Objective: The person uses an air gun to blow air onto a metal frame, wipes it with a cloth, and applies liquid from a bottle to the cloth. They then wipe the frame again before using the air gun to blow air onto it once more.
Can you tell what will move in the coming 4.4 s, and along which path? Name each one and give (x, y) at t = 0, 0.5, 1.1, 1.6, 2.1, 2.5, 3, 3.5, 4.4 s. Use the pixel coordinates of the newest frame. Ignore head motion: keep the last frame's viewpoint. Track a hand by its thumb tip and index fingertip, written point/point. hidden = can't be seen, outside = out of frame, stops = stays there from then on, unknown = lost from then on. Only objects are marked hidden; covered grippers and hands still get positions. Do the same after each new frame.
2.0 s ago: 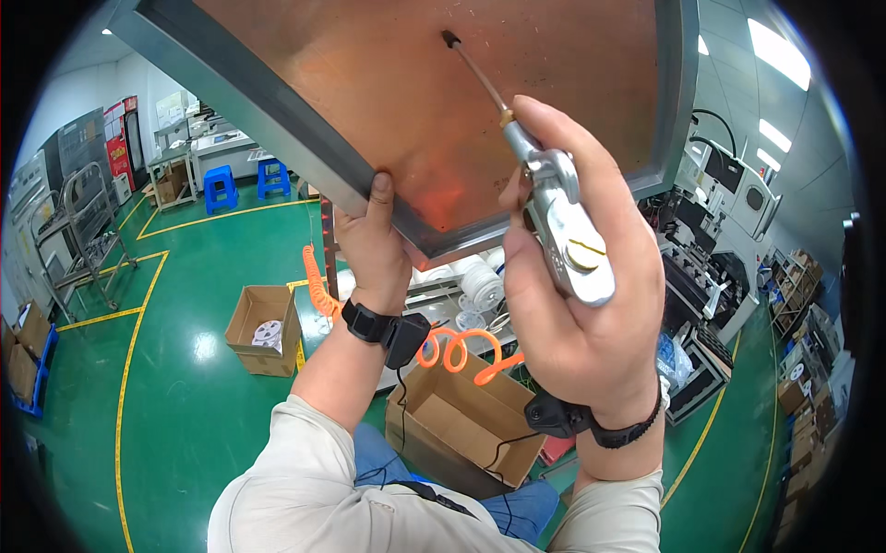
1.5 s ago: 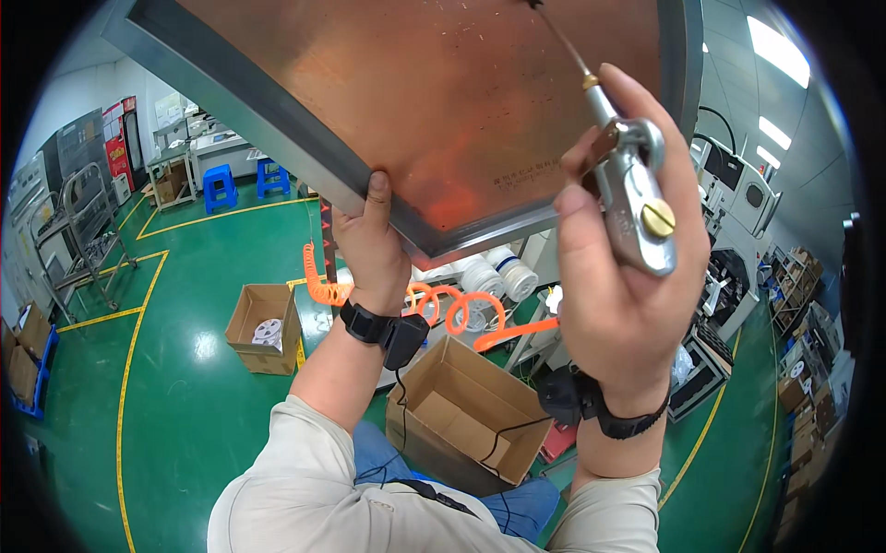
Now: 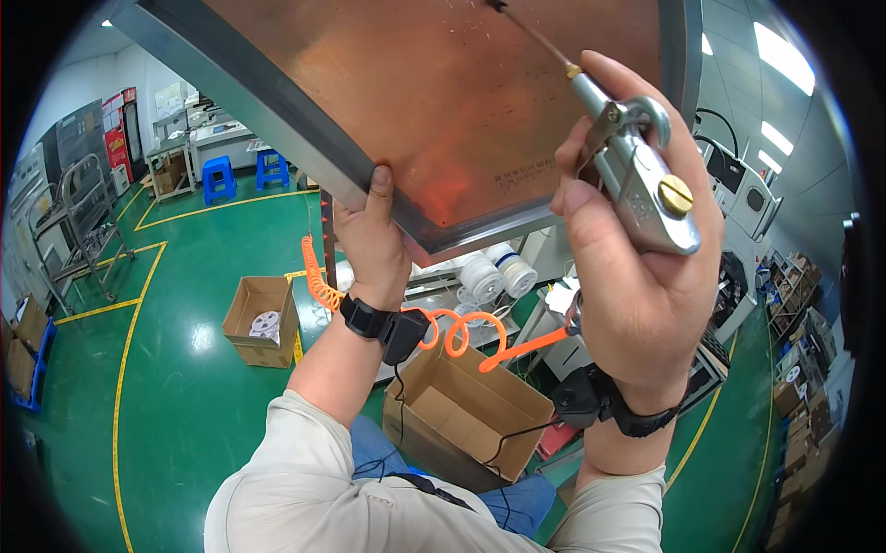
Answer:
metal-framed copper-colored stencil: (443, 72) (443, 76) (430, 75) (424, 103) (414, 112) (413, 105) (409, 99) stops
silver air gun with orange coiled hose: (633, 159) (646, 156) (666, 156) (654, 245) (654, 263) (685, 249) (684, 239) (699, 233) (712, 243)
left hand: (379, 167)/(373, 160) (379, 169)/(373, 164) (375, 186)/(372, 177) (379, 244)/(379, 235) (378, 255)/(368, 243) (381, 254)/(373, 236) (375, 241)/(369, 226) (372, 243)/(367, 227) (371, 239)/(375, 233)
right hand: (577, 185)/(594, 55) (594, 182)/(608, 66) (617, 184)/(630, 77) (626, 270)/(631, 147) (640, 291)/(638, 170) (653, 286)/(659, 166) (660, 267)/(660, 146) (661, 261)/(662, 147) (673, 269)/(675, 152)

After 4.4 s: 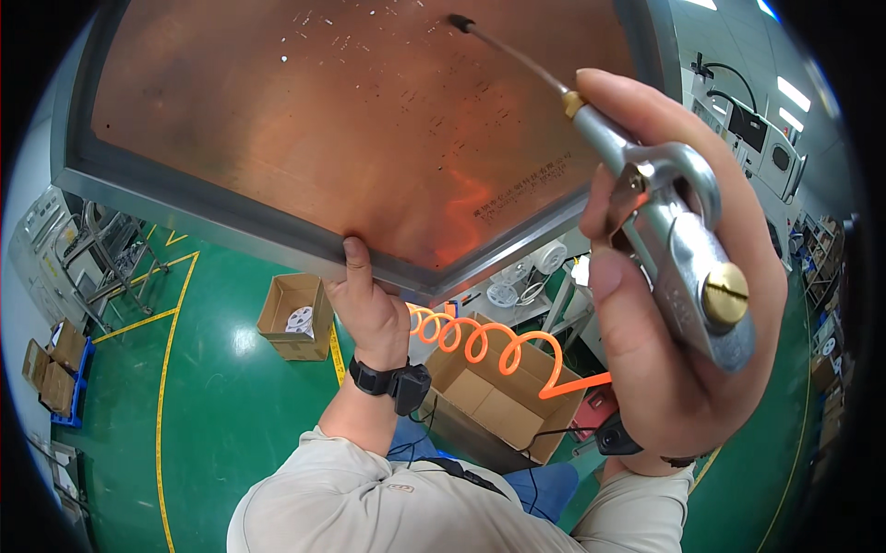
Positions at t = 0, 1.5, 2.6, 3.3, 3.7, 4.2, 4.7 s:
metal-framed copper-colored stencil: (363, 97) (367, 104) (370, 104) (376, 103) (383, 108) (390, 112) (392, 99)
silver air gun with orange coiled hose: (664, 224) (642, 257) (634, 261) (623, 285) (575, 312) (526, 334) (530, 312)
right hand: (589, 268)/(602, 99) (574, 290)/(600, 129) (557, 288)/(587, 128) (563, 319)/(573, 159) (523, 335)/(518, 191) (489, 350)/(473, 220) (493, 330)/(468, 206)

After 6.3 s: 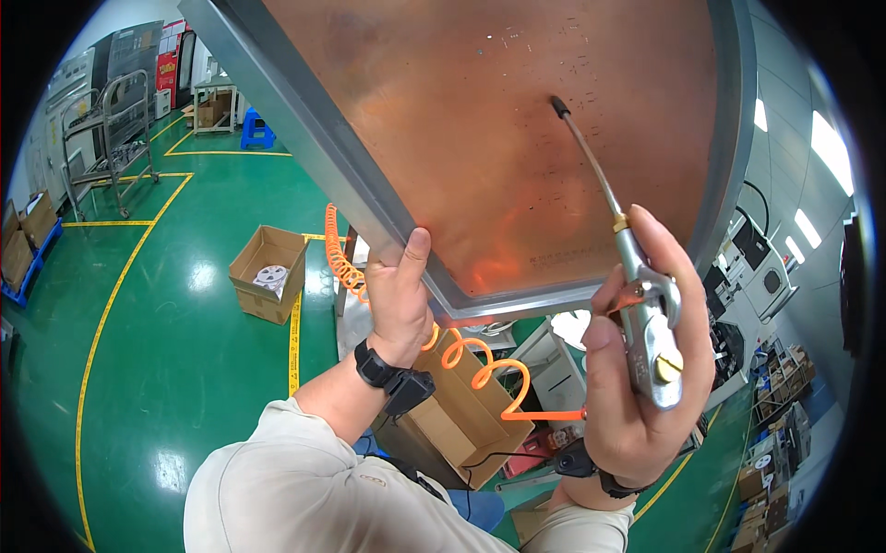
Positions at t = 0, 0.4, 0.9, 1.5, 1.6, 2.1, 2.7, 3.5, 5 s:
metal-framed copper-colored stencil: (512, 111) (504, 119) (494, 116) (476, 118) (474, 120) (460, 117) (469, 121) (467, 124) (469, 129)
silver air gun with orange coiled hose: (649, 315) (602, 338) (578, 345) (579, 344) (647, 336) (650, 302) (661, 321) (636, 318) (593, 337)
left hand: (419, 229)/(413, 208) (413, 231)/(413, 213) (411, 229)/(407, 214) (403, 227)/(398, 217) (400, 230)/(397, 223) (394, 228)/(392, 219) (395, 226)/(400, 227) (406, 229)/(406, 225) (405, 225)/(411, 226)
right hand: (597, 323)/(629, 219) (566, 339)/(591, 240) (551, 353)/(570, 252) (560, 355)/(583, 254) (607, 334)/(645, 239) (617, 322)/(643, 230) (615, 326)/(659, 233) (603, 320)/(633, 235) (571, 349)/(594, 254)

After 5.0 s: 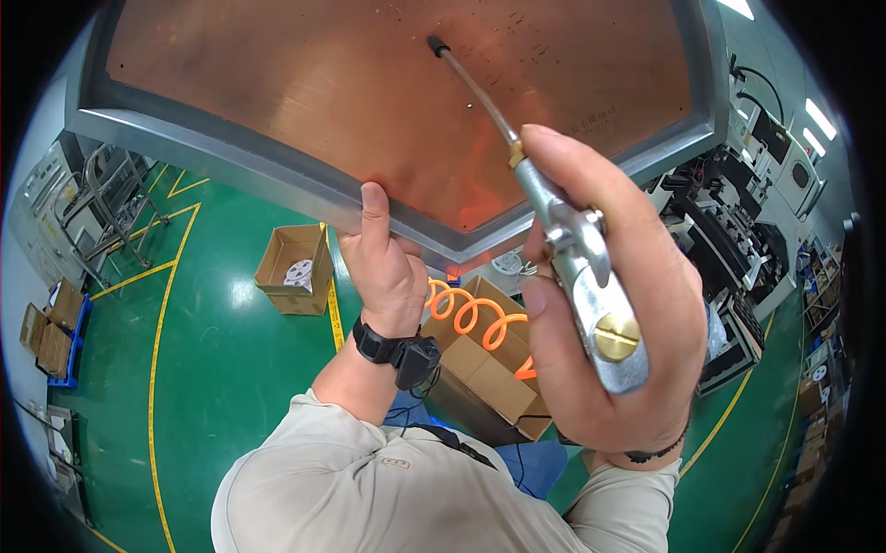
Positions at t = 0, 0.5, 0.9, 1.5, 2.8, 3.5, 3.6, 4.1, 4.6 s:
metal-framed copper-colored stencil: (404, 66) (401, 70) (409, 74) (410, 76) (382, 76) (386, 79) (386, 77) (377, 73) (377, 65)
silver air gun with orange coiled hose: (579, 263) (616, 234) (555, 277) (578, 293) (594, 293) (613, 294) (619, 288) (612, 281) (673, 252)
left hand: (369, 186)/(380, 184) (371, 187)/(379, 186) (374, 190)/(384, 198) (377, 187)/(388, 186) (359, 184)/(368, 175) (356, 187)/(379, 177) (352, 186)/(380, 176) stops
right hand: (559, 284)/(540, 144) (575, 256)/(573, 119) (542, 293)/(514, 166) (558, 309)/(546, 185) (563, 306)/(554, 179) (576, 316)/(580, 187) (578, 308)/(578, 177) (587, 291)/(593, 160) (624, 273)/(641, 133)

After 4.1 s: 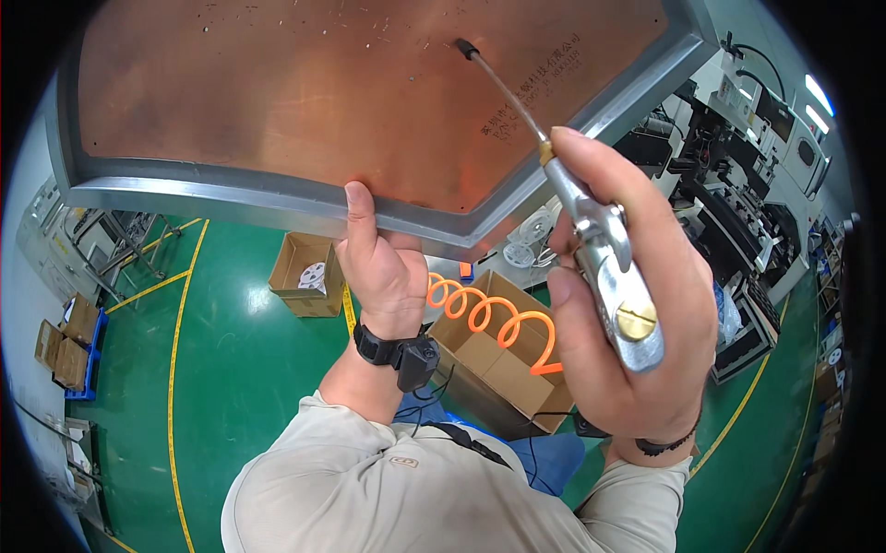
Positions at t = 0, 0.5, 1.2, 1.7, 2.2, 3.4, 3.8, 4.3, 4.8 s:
metal-framed copper-colored stencil: (367, 72) (365, 65) (356, 61) (356, 59) (362, 62) (371, 40) (498, 17) (738, 90) (803, 149)
silver air gun with orange coiled hose: (604, 256) (667, 222) (648, 235) (658, 233) (659, 241) (729, 307) (720, 319) (723, 347) (729, 362)
left hand: (346, 188)/(373, 172) (347, 190)/(367, 181) (344, 191)/(364, 182) (341, 193)/(363, 180) (357, 196)/(364, 181) (372, 198)/(365, 177) (424, 173)/(418, 151) (602, 102)/(583, 78) unknown
right hand: (580, 270)/(569, 131) (618, 249)/(619, 100) (599, 256)/(600, 108) (599, 257)/(610, 100) (593, 266)/(601, 108) (677, 311)/(722, 175) (721, 318)/(742, 279) (730, 353)/(749, 327) (740, 362)/(757, 339)

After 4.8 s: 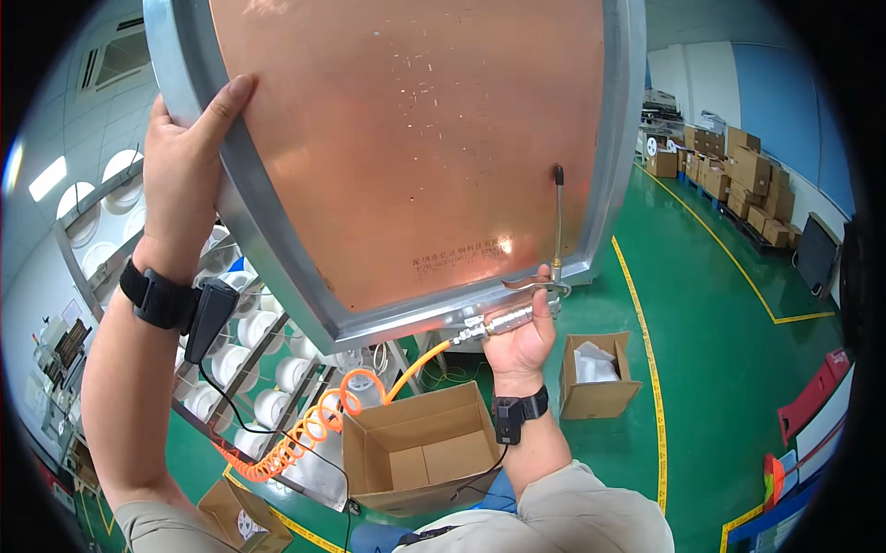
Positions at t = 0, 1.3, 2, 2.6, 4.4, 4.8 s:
metal-framed copper-colored stencil: (422, 131) (428, 101) (417, 106) (401, 96) (406, 87) (414, 79)
left hand: (247, 80)/(239, 82) (211, 57)/(211, 64) (207, 81)/(204, 83) (209, 84)/(204, 87) (213, 109)/(200, 107) (215, 109)/(198, 107)

